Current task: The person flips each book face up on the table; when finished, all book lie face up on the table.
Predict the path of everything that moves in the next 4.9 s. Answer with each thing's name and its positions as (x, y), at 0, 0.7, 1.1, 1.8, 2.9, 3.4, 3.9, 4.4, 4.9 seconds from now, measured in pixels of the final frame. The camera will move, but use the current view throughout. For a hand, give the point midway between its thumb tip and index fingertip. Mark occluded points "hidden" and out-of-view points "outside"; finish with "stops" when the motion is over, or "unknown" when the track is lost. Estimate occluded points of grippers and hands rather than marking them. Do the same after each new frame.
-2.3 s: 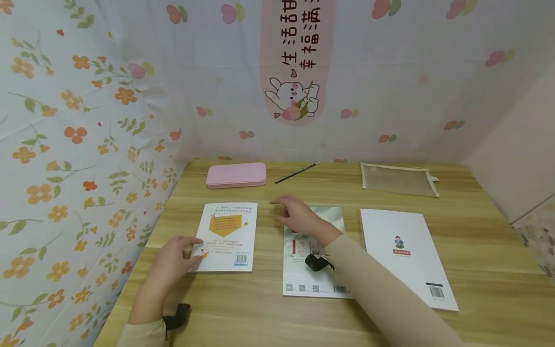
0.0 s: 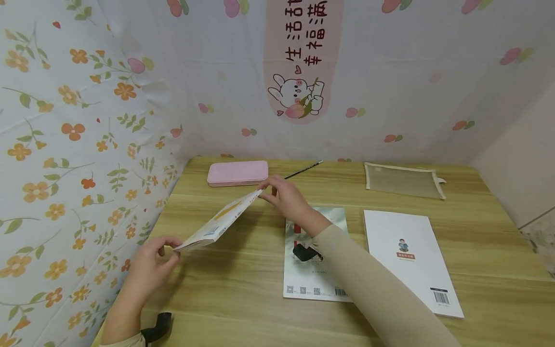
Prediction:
white book with orange bear cover: (221, 221) (218, 210) (220, 221) (227, 240) (226, 240) (225, 242) (225, 241) (227, 237) (229, 236)
left hand: (181, 251) (170, 236) (177, 240) (189, 258) (208, 214) (204, 223) (200, 231) (196, 241) (194, 249)
right hand: (261, 194) (262, 188) (261, 201) (261, 222) (255, 267) (257, 265) (268, 248) (270, 227) (267, 218)

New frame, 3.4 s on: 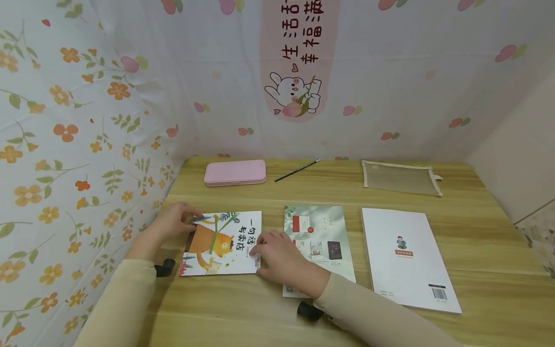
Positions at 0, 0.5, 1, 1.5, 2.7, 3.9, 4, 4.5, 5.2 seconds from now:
left hand: (202, 224) (197, 232) (194, 242) (192, 250) (204, 248) (273, 255) (276, 258) (287, 273) (291, 278)
right hand: (256, 265) (266, 248) (268, 226) (265, 217) (266, 215) (324, 222) (330, 224) (340, 222) (345, 218)

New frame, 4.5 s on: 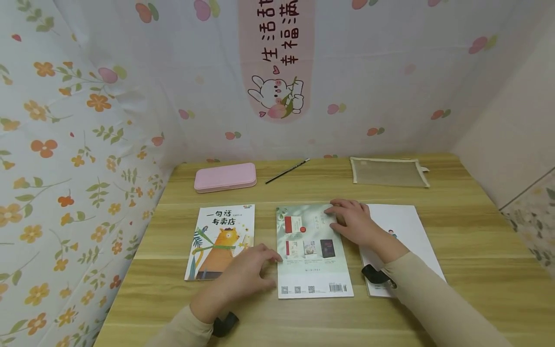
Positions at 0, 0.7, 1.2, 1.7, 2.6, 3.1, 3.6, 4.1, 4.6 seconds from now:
white magazine with dark cover picture and green back: (312, 249) (312, 249) (312, 247) (307, 249) (299, 223) (293, 220) (294, 209) (294, 206) (301, 222)
left hand: (280, 274) (284, 279) (284, 284) (283, 287) (253, 258) (242, 240) (238, 231) (240, 231) (250, 239)
right hand: (330, 219) (335, 216) (335, 214) (336, 214) (342, 196) (345, 194) (347, 191) (348, 193) (345, 204)

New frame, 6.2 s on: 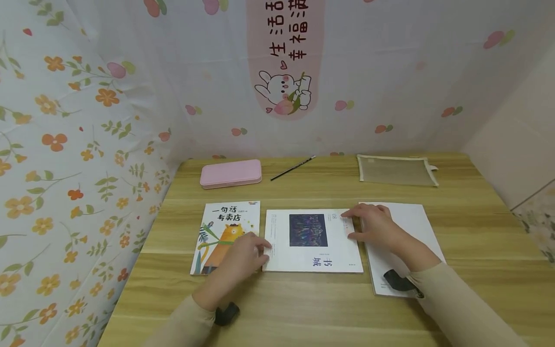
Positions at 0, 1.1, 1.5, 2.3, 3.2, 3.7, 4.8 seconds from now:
left hand: (272, 255) (270, 226) (269, 229) (262, 239) (263, 253) (273, 272) (307, 266)
right hand: (349, 229) (352, 266) (353, 261) (354, 245) (349, 223) (343, 210) (374, 213)

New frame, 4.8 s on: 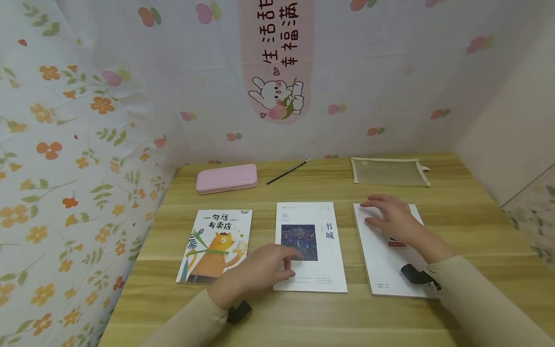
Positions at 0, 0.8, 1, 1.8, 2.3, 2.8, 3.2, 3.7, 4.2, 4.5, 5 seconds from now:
book with colorful garden cover and white back: (399, 248) (399, 248) (399, 248) (399, 248) (400, 248) (402, 248) (401, 246) (395, 230) (391, 216) (390, 203) (392, 211)
left hand: (302, 268) (348, 267) (358, 270) (373, 279) (372, 283) (377, 287) (369, 279) (352, 254) (349, 240) (350, 233) (353, 233)
right hand: (368, 214) (414, 213) (418, 215) (419, 217) (421, 219) (422, 218) (427, 217) (436, 212) (441, 194) (440, 186) (434, 191)

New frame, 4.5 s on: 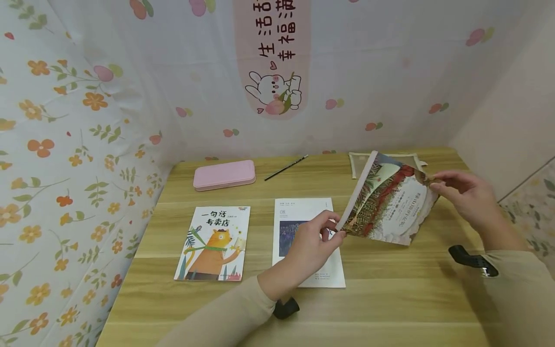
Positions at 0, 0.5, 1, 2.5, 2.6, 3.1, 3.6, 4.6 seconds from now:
book with colorful garden cover and white back: (388, 200) (390, 208) (397, 229) (398, 236) (400, 236) (398, 236) stops
left hand: (349, 230) (351, 230) (362, 246) (352, 222) (353, 215) (358, 217) (353, 224) (361, 254)
right hand: (438, 182) (432, 187) (428, 205) (430, 232) (433, 237) (438, 250) (434, 240) (428, 212)

